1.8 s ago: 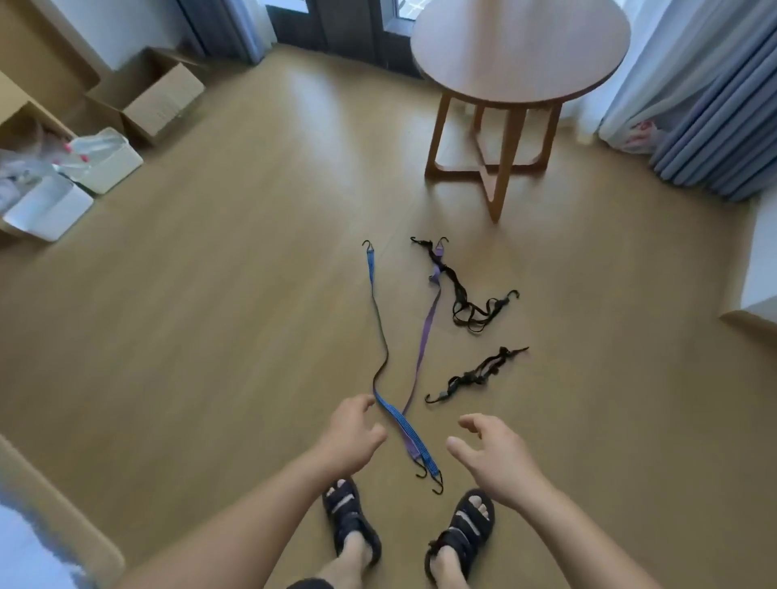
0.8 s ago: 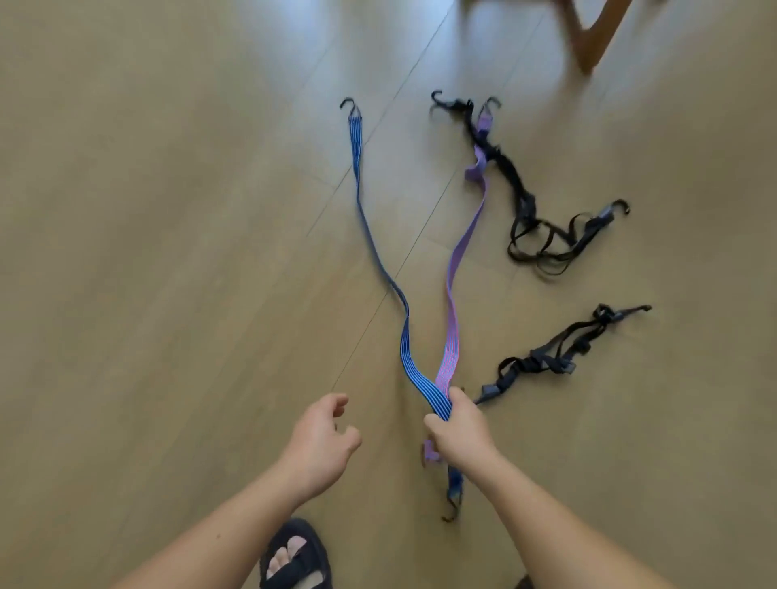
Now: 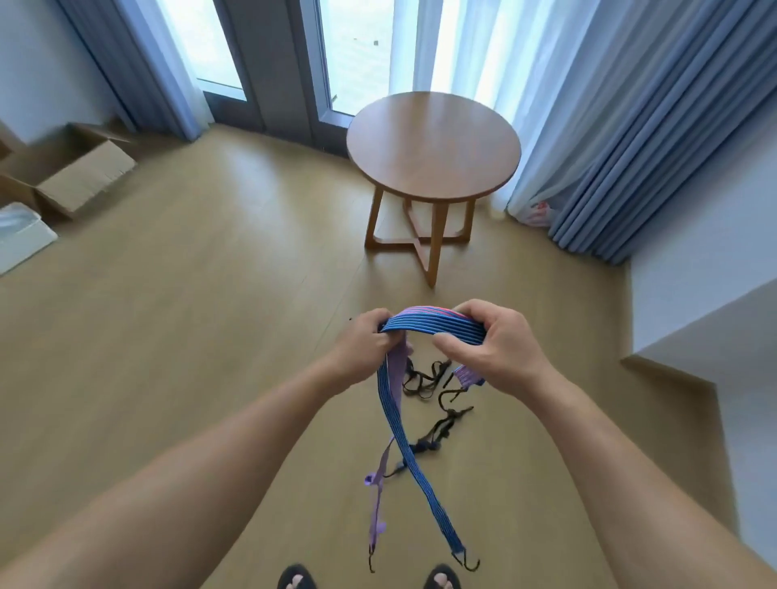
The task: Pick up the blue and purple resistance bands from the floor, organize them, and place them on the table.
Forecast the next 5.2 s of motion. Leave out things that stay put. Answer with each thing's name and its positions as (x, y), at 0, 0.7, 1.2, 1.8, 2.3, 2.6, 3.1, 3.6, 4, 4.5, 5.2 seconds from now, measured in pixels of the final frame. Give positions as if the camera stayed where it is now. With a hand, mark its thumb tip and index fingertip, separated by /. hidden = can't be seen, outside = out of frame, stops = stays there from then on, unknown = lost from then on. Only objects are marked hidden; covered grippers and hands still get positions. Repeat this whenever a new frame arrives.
blue striped band with hooks: (391, 389) (659, 324) (745, 231) hidden hidden hidden hidden hidden hidden hidden hidden
purple band with hooks: (396, 370) (608, 331) (610, 250) (692, 410) outside hidden hidden hidden hidden hidden hidden
left hand: (400, 330)/(403, 340) (647, 262)/(675, 287) (697, 151)/(771, 101) outside unknown
right hand: (434, 339)/(441, 329) (599, 382)/(615, 326) (647, 288)/(648, 298) outside unknown

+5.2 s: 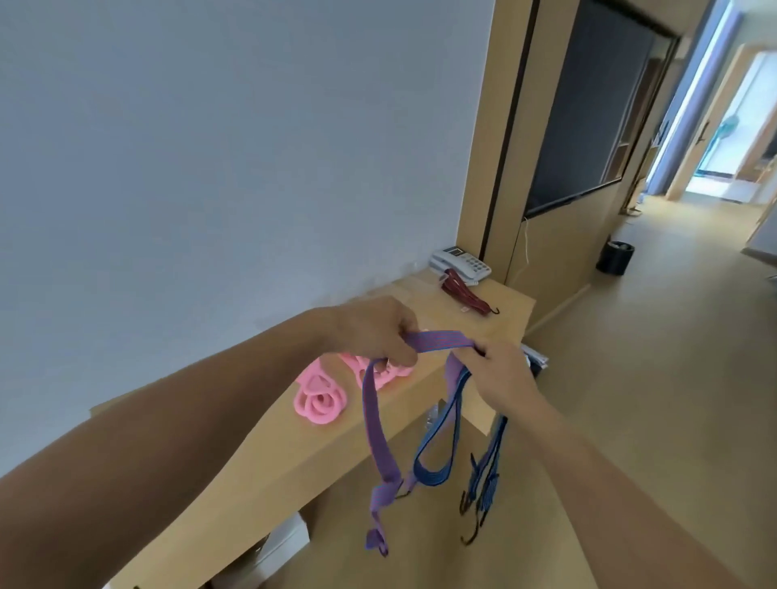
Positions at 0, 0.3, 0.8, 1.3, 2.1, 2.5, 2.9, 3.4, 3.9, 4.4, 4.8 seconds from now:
blue striped band with hooks: (461, 437) (530, 392) (564, 360) (510, 339) (504, 292) (550, 248) (571, 234) (544, 224) (507, 230) (496, 241) (493, 258)
purple band with hooks: (395, 364) (464, 330) (544, 296) (518, 261) (511, 251) (525, 226) (553, 238) (528, 228) (495, 233) (484, 252) (484, 265)
left hand: (404, 359)/(401, 355) (464, 350)/(454, 357) (553, 244)/(556, 251) (524, 201)/(524, 207) (512, 236)/(515, 240) (514, 217)/(508, 217) (546, 225)/(547, 235) (525, 220)/(527, 222) (501, 218)/(500, 218) (472, 250)/(475, 250) (471, 269)/(475, 267)
right hand: (458, 346)/(464, 372) (511, 306)/(526, 331) (536, 300)/(563, 320) (499, 305)/(504, 317) (501, 262)/(502, 273) (526, 235)/(530, 242) (540, 221)/(540, 227) (524, 196)/(529, 194) (493, 195)/(489, 202) (480, 249)/(479, 253) (476, 271)/(473, 272)

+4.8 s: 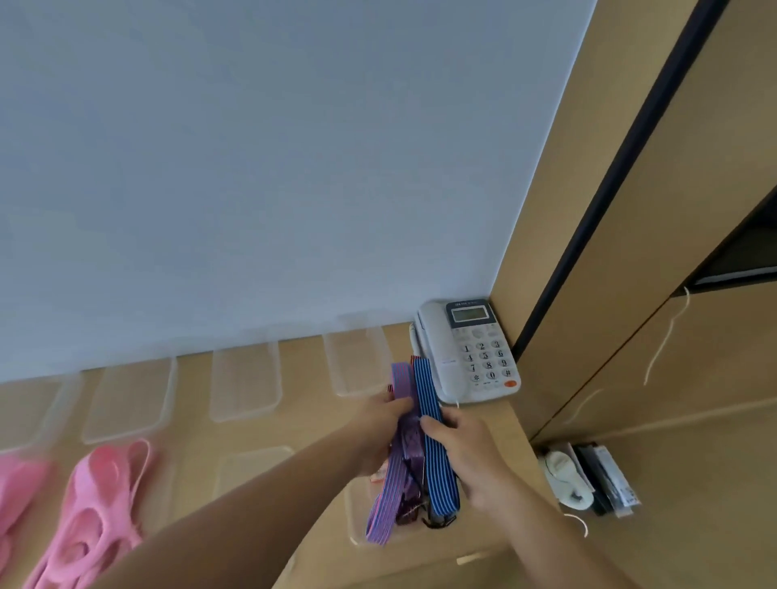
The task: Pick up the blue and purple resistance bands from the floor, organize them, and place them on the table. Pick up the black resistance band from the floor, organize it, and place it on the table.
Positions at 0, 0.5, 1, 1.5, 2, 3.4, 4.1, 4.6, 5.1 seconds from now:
blue striped band with hooks: (433, 443) (431, 423) (436, 418) stops
purple band with hooks: (396, 455) (398, 454) (398, 447) (407, 417) stops
left hand: (414, 410)/(426, 409) (401, 433)/(410, 422) (384, 439)/(394, 432) outside unknown
right hand: (422, 421)/(414, 419) (427, 422)/(436, 393) (423, 418)/(441, 382) (96, 581)/(120, 526) unknown

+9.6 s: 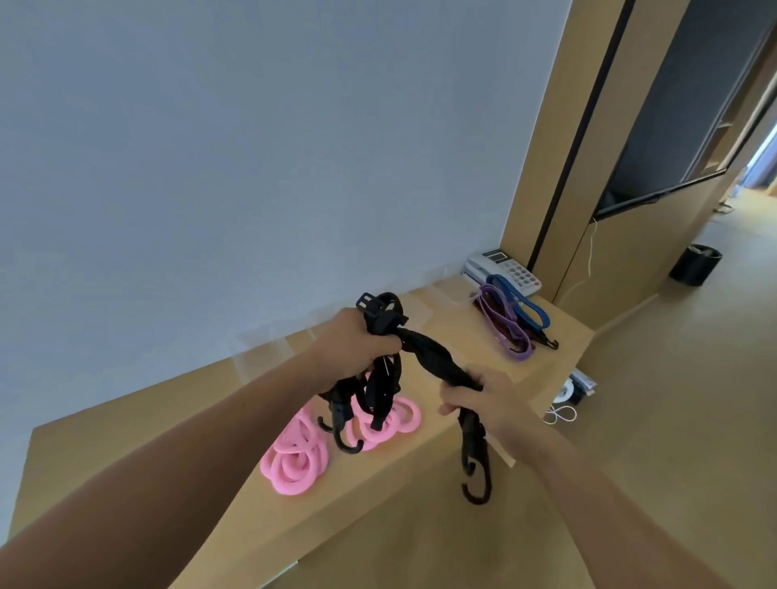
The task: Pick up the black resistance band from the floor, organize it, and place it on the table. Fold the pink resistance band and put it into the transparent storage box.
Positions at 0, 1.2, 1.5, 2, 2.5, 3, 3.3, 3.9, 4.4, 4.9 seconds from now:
black strap with hooks: (362, 376) (476, 343) (460, 352) (443, 360) (447, 352) (448, 351) (453, 351) (437, 342) stops
black looped strap with hooks: (419, 352) (495, 335) (474, 343) (456, 347) (459, 339) (460, 338) (465, 339) (447, 337) stops
pink resistance band: (295, 452) (295, 452) (295, 452) (295, 452) (295, 452) (295, 452) (295, 452) (295, 452) (290, 435) (289, 411)
left hand: (392, 347)/(384, 351) (490, 324)/(476, 317) (461, 340)/(450, 331) (440, 350)/(428, 347) (440, 342)/(433, 346) (441, 350)/(434, 350) (411, 344)/(394, 338) (261, 389)/(255, 382) (265, 412)/(263, 397) (268, 381)/(284, 372)
right hand: (440, 398)/(440, 393) (470, 319)/(469, 317) (452, 324)/(450, 330) (445, 338)/(449, 330) (452, 334)/(440, 326) (451, 335)/(445, 324) (436, 332)/(429, 322) (302, 393)/(310, 398) (303, 416)/(302, 412) (293, 366)/(293, 364)

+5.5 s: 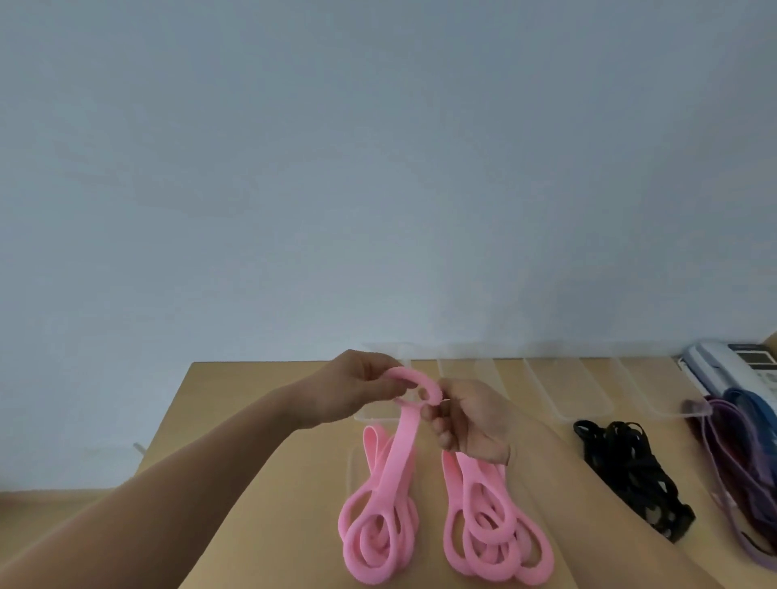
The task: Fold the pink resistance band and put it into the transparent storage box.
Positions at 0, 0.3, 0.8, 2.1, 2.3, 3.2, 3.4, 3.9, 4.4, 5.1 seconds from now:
pink resistance band: (396, 461) (365, 443) (352, 451) (358, 442) (354, 435) (349, 423) (352, 429) (353, 434) (359, 437) (350, 416)
left hand: (403, 385)/(415, 386) (360, 353)/(373, 362) (350, 352)/(360, 387) (350, 375)/(350, 381) (350, 377)/(340, 375) (346, 376)/(339, 376) (341, 364)/(350, 385) (358, 388)/(348, 371) (348, 409)/(359, 391) (348, 385)/(347, 369)
right hand: (426, 402)/(421, 406) (394, 326)/(382, 345) (367, 357)/(358, 353) (366, 376)/(362, 375) (362, 377)/(358, 377) (351, 371)/(341, 362) (360, 373)/(343, 372) (358, 378)/(355, 378) (355, 396)/(347, 384) (346, 367)/(345, 374)

